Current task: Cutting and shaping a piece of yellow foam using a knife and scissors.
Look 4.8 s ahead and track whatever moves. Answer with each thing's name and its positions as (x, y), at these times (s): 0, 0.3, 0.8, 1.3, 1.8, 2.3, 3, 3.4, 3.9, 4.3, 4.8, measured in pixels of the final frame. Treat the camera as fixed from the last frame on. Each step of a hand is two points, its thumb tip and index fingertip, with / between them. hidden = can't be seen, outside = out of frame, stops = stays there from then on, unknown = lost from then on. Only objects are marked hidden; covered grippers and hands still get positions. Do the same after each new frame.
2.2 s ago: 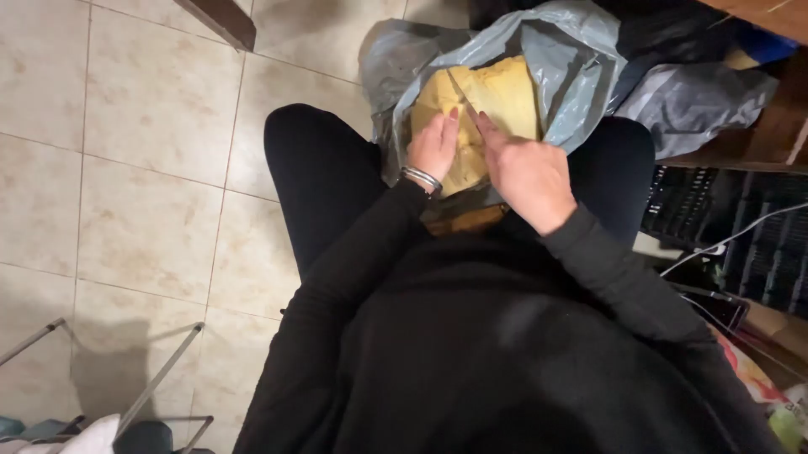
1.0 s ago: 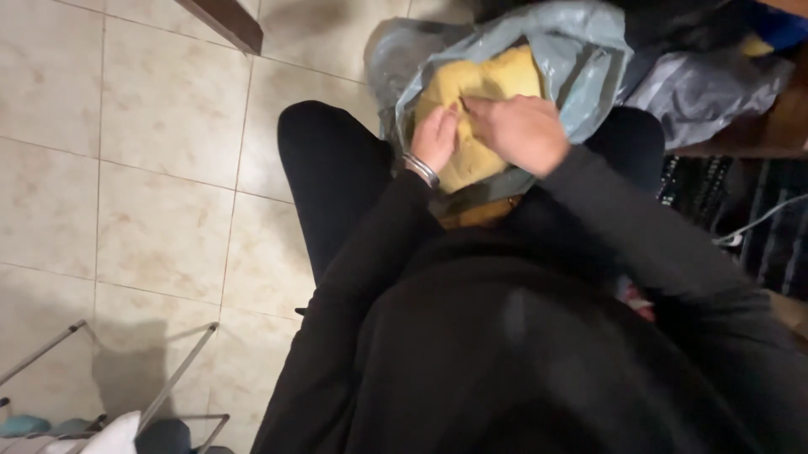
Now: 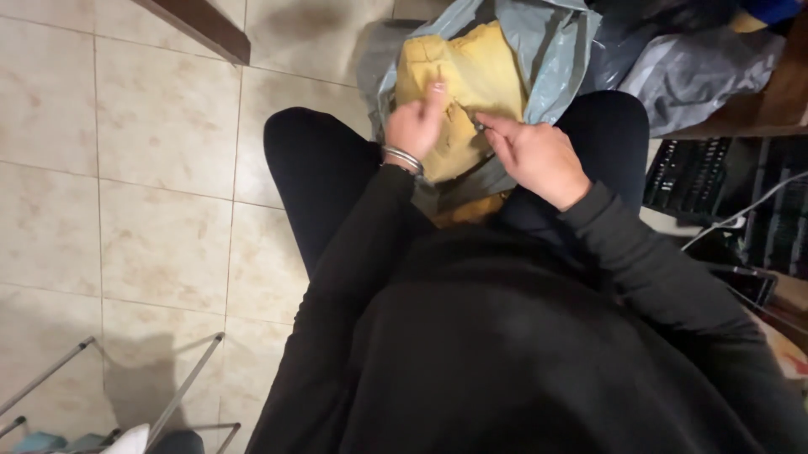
kitchen knife: (476, 121) (477, 112) (464, 96) (477, 124) (469, 127) (457, 121) (448, 104) (475, 155) (477, 145) (463, 79) (427, 67)
yellow foam block: (462, 98) (462, 84) (456, 75) (458, 84) (458, 85) (457, 89) (456, 85) (468, 90) (472, 89) (464, 86) (464, 86)
left hand: (435, 85)/(432, 131) (450, 105)/(445, 120) (439, 99)/(444, 101) (453, 94)/(443, 56) (436, 102)/(430, 87) (427, 99)/(424, 85) (433, 92)/(432, 79) (435, 101)/(434, 84) (455, 45)/(399, 40) (414, 77)/(413, 95) (426, 92)/(423, 93)
right hand: (496, 136)/(486, 117) (495, 127)/(486, 106) (485, 126)/(477, 92) (497, 149)/(492, 122) (493, 156)/(485, 126) (476, 152)/(468, 119) (460, 120)/(454, 96) (492, 190)/(482, 153) (499, 175)/(486, 142) (488, 117)/(474, 91) (433, 80)/(443, 92)

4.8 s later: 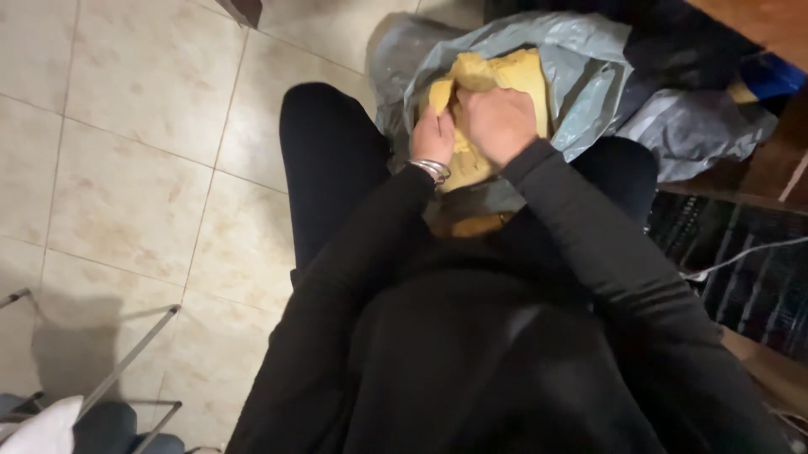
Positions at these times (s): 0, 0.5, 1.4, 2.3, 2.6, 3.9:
kitchen knife: (460, 92) (470, 114) (507, 163) (501, 165) (480, 116) (507, 181)
left hand: (448, 112)/(442, 112) (450, 111)/(446, 112) (499, 152)/(474, 129) (474, 134)/(456, 138) (458, 134)/(455, 140) (481, 120)/(475, 106)
right hand: (464, 106)/(470, 119) (473, 122)/(480, 121) (525, 181)/(513, 159) (522, 207)/(516, 171) (490, 142)/(490, 112) (531, 223)/(527, 190)

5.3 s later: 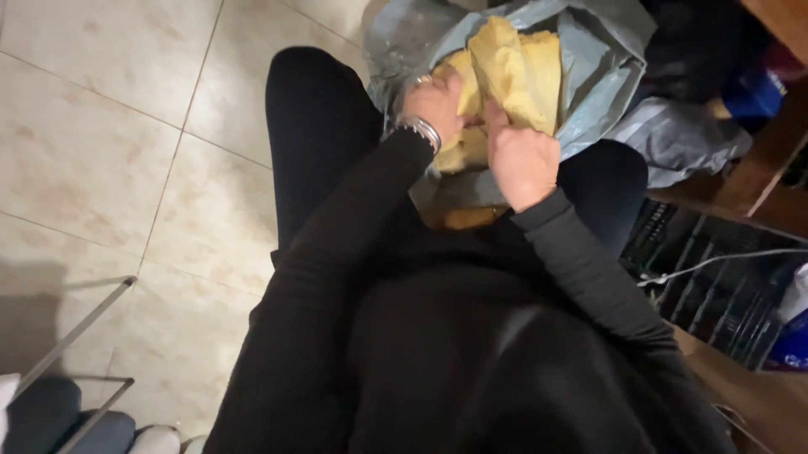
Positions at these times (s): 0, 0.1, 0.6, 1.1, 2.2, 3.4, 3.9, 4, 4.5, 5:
kitchen knife: (487, 101) (483, 92) (488, 119) (485, 120) (525, 63) (519, 82) (529, 74) (532, 79) (497, 133) (469, 84)
yellow foam block: (500, 91) (500, 87) (499, 84) (498, 91) (507, 92) (508, 108) (503, 102) (502, 103) (506, 99) (509, 94)
left hand: (473, 119)/(444, 66) (450, 105)/(450, 73) (463, 101)/(455, 86) (463, 88)/(452, 83) (468, 121)/(433, 76) (467, 124)/(457, 63) (443, 99)/(444, 75) (444, 98)/(441, 76) (451, 111)/(440, 89) (446, 118)/(445, 113)
right hand: (499, 125)/(498, 99) (491, 107)/(496, 93) (501, 149)/(501, 118) (500, 156)/(499, 119) (511, 107)/(549, 83) (514, 132)/(532, 122) (528, 125)/(545, 116) (522, 125)/(546, 116) (507, 166)/(507, 136) (477, 100)/(476, 107)

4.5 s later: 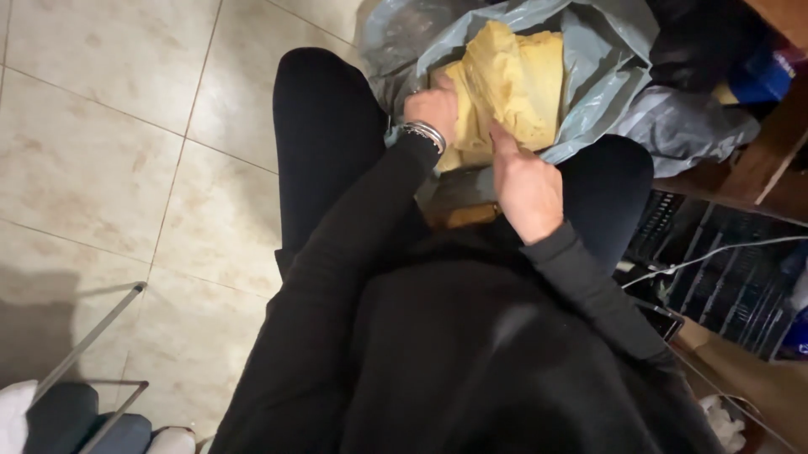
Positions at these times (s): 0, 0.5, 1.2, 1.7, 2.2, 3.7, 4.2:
kitchen knife: (490, 121) (462, 75) (479, 100) (485, 98) (523, 101) (472, 87) (450, 87)
yellow foam block: (500, 91) (502, 85) (505, 83) (498, 64) (506, 76) (494, 96) (495, 105)
left hand: (445, 103)/(434, 81) (440, 110)/(439, 105) (446, 100)/(440, 100) (442, 86)/(433, 75) (449, 147)/(433, 39) (447, 82)/(424, 93) (436, 101)/(432, 100)
right hand: (501, 154)/(500, 124) (470, 90)/(469, 97) (489, 133)/(479, 109) (496, 132)/(496, 98) (542, 157)/(543, 116) (491, 120)/(489, 98) (453, 102)/(458, 95)

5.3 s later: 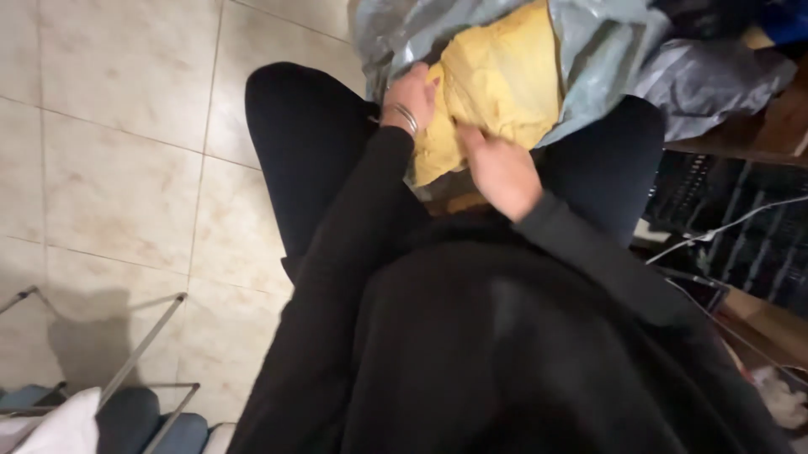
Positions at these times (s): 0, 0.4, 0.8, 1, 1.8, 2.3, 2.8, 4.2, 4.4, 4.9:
kitchen knife: (456, 124) (508, 143) (510, 131) (526, 133) (513, 93) (469, 85) (463, 85) outside outside outside
yellow foam block: (490, 88) (490, 66) (482, 56) (486, 54) (476, 73) (472, 67) (474, 68) (518, 46) (503, 24) (491, 15)
left hand: (427, 89)/(424, 80) (426, 60)/(410, 30) (468, 103)/(468, 89) (465, 103)/(468, 96) (459, 89)/(455, 76) (450, 94)/(459, 92) (452, 78)/(451, 73) (534, 59)/(529, 53) (516, 32)/(510, 30) (494, 51)/(490, 39)
right hand: (466, 149)/(464, 129) (533, 179)/(527, 153) (532, 167)/(525, 143) (551, 168)/(544, 143) (538, 133)/(535, 104) (473, 106)/(471, 84) (465, 107)/(470, 88) outside outside (618, 26)/outside

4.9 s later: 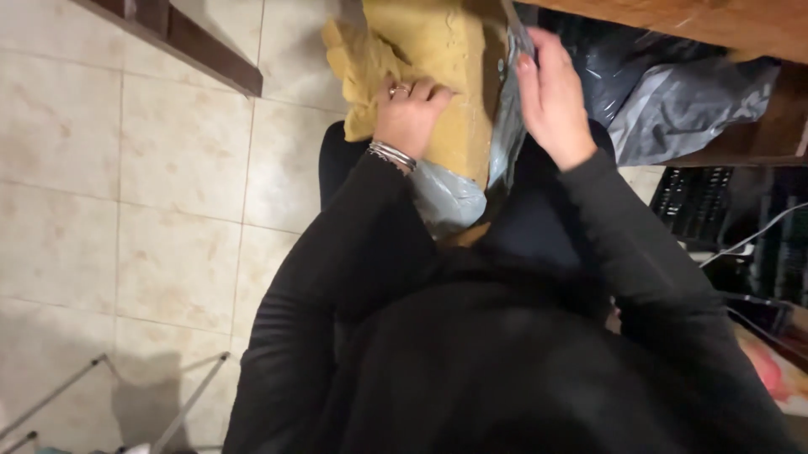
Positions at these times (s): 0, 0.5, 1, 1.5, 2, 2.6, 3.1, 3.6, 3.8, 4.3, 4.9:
kitchen knife: (520, 34) (438, 104) (429, 113) (491, 134) (394, 78) (503, 156) (408, 96) (484, 171) (488, 147) (477, 134) (489, 77)
yellow foam block: (434, 73) (417, 85) (415, 92) (418, 93) (419, 90) (417, 94) (413, 91) (419, 98) (417, 96) (415, 92) (412, 91)
left hand: (444, 100)/(438, 91) (432, 123)/(433, 119) (426, 123)/(423, 124) (423, 123)/(417, 125) (415, 128)/(413, 126) (400, 129)/(404, 129) (405, 133)/(404, 133) (390, 129)/(391, 133) (436, 114)/(444, 107) (426, 118)/(423, 112) (407, 101)/(413, 108)
right hand: (523, 62)/(522, 36) (471, 121)/(458, 112) (456, 124)/(439, 103) (534, 161)/(520, 140) (419, 89)/(411, 75) (542, 178)/(526, 157) (431, 106)/(425, 93) (513, 196)/(499, 174) (509, 175)/(498, 155) (511, 160)/(500, 141) (515, 118)/(509, 87)

